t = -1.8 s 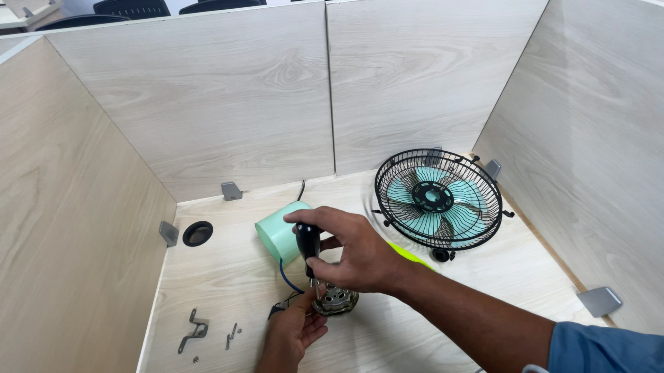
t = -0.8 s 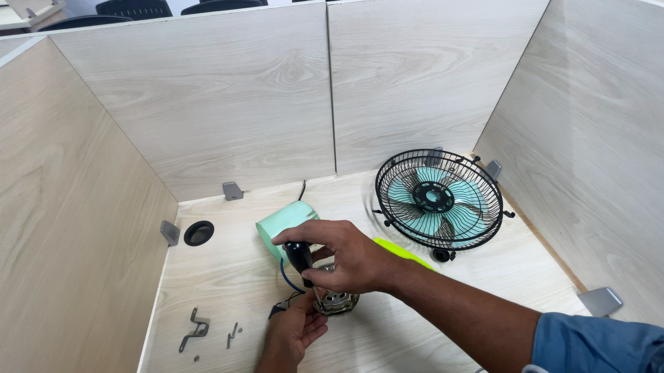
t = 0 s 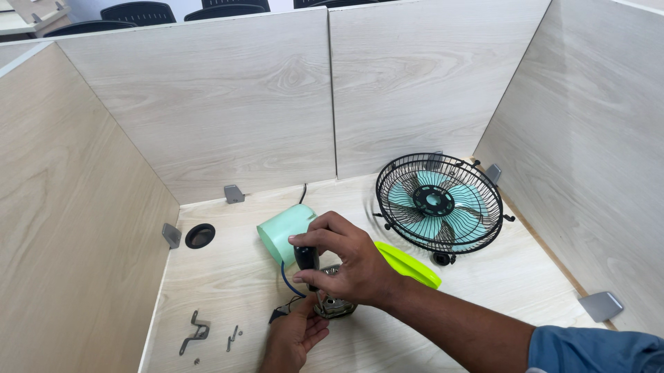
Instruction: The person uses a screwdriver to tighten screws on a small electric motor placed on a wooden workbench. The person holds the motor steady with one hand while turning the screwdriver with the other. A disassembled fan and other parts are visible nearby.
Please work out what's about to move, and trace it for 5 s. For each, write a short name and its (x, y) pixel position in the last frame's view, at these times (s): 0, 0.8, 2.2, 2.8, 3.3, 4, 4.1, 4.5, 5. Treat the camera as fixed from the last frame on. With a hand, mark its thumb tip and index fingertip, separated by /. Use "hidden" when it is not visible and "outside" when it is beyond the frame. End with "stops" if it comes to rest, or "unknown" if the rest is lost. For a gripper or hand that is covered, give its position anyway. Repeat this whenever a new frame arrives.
black-handled screwdriver: (309, 270) (313, 271) (302, 279) (303, 275) (302, 273) (299, 282) stops
right hand: (298, 284)/(293, 245) (302, 275)/(300, 244) (294, 280)/(277, 256) (296, 276)/(280, 253) (294, 282)/(280, 253) (289, 297)/(276, 269) (286, 303)/(275, 273) (286, 300)/(274, 273) (288, 294)/(270, 273)

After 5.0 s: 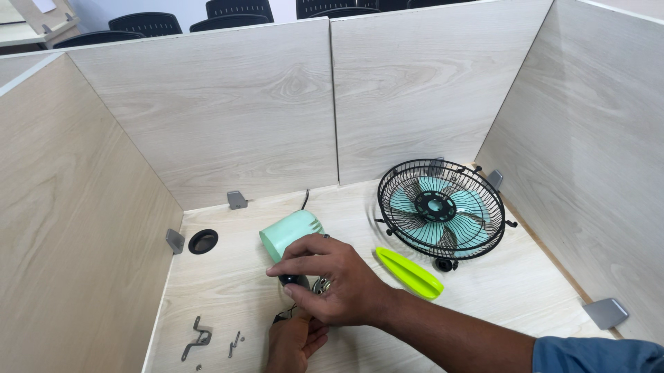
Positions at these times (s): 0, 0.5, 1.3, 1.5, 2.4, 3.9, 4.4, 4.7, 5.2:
left hand: (313, 304)/(317, 314) (313, 305)/(317, 315) (305, 304)/(319, 309) (307, 302)/(318, 310) (307, 305)/(319, 310) (311, 306)/(317, 307) (305, 303)/(320, 303) (312, 307)/(319, 306) (311, 303)/(326, 303)
right hand: (289, 297)/(271, 276) (285, 306)/(273, 277) (291, 306)/(268, 282) (284, 311)/(273, 284) (286, 303)/(267, 282) (285, 304)/(275, 277) (291, 302)/(276, 275) (285, 305)/(276, 281) (297, 302)/(275, 280)

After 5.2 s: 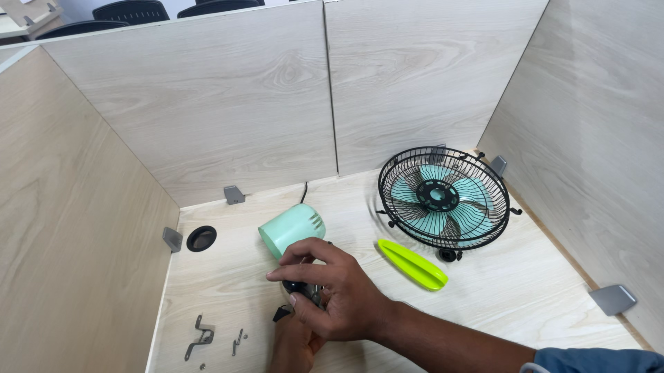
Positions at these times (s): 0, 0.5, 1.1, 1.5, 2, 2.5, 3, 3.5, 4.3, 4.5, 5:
small metal electric motor: (327, 294) (327, 291) (326, 292) (326, 292) (329, 291) (333, 289) stops
left hand: (312, 299)/(327, 297) (311, 302)/(330, 298) (313, 295)/(317, 287) (302, 292)/(309, 283) (307, 291)/(302, 275) (298, 286)/(305, 268) (290, 287)/(300, 273) (310, 279)/(312, 265) (284, 299)/(277, 278) (302, 281)/(316, 267) (308, 288)/(313, 277)

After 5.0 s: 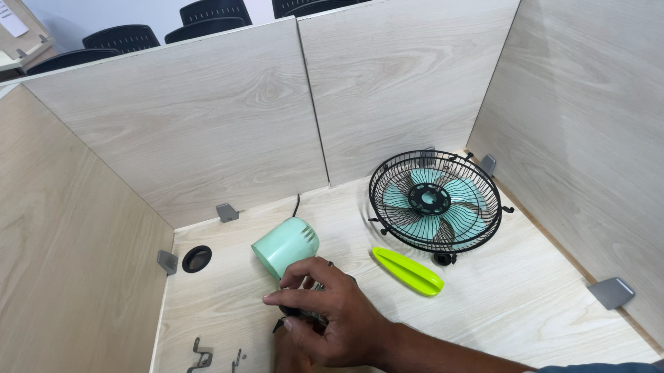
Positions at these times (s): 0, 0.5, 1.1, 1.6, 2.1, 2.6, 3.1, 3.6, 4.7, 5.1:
left hand: (306, 301)/(311, 289) (300, 297)/(310, 291) (301, 295)/(308, 288) (313, 298)/(315, 292) (305, 294)/(312, 290) (301, 297)/(310, 288) (307, 296)/(310, 285) (316, 313)/(314, 292) (312, 299)/(316, 293) (312, 300)/(317, 295)

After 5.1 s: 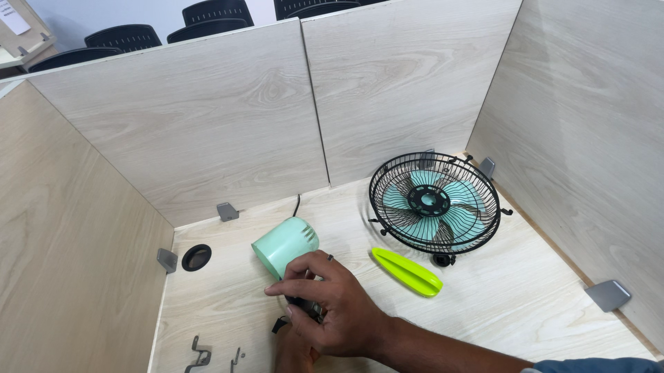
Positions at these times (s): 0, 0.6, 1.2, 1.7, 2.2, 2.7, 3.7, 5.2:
left hand: (313, 299)/(317, 294) (314, 299)/(318, 293) (317, 301)/(318, 286) (311, 292)/(311, 282) (303, 290)/(312, 282) (312, 298)/(314, 289) (311, 298)/(310, 291) (313, 315)/(324, 308)
right hand: (289, 317)/(271, 297) (285, 319)/(277, 301) (292, 313)/(269, 296) (282, 325)/(269, 302) (282, 333)/(268, 303) (289, 318)/(268, 299) (287, 319)/(272, 304) (305, 312)/(276, 292)

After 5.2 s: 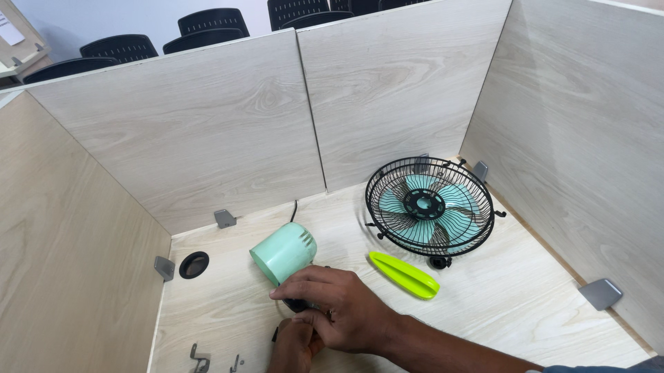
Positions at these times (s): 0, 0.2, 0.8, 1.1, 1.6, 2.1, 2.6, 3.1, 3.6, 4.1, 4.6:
black-handled screwdriver: (300, 306) (299, 306) (301, 306) (300, 305) (299, 308) (308, 295) (307, 294) (310, 296) (325, 288) (360, 273) (390, 308)
small metal electric motor: (323, 307) (324, 306) (322, 306) (323, 305) (321, 306) (324, 302) (324, 302) (326, 303) (327, 298) (328, 291) (329, 292)
left hand: (310, 321)/(322, 314) (310, 327)/(320, 315) (315, 308)/(322, 302) (308, 300)/(321, 291) (312, 311)/(328, 308) (310, 306)/(325, 311) (319, 294)/(331, 302) (315, 302)/(330, 308) (311, 298)/(326, 298) (324, 290)/(329, 306) (315, 330)/(320, 327)
right hand: (303, 317)/(274, 297) (296, 321)/(273, 297) (286, 328)/(281, 295) (284, 317)/(282, 290) (303, 326)/(274, 310) (310, 315)/(289, 293) (295, 319)/(304, 285) (310, 311)/(284, 292) (315, 306)/(312, 275) (354, 265)/(358, 234) (358, 271)/(360, 252)

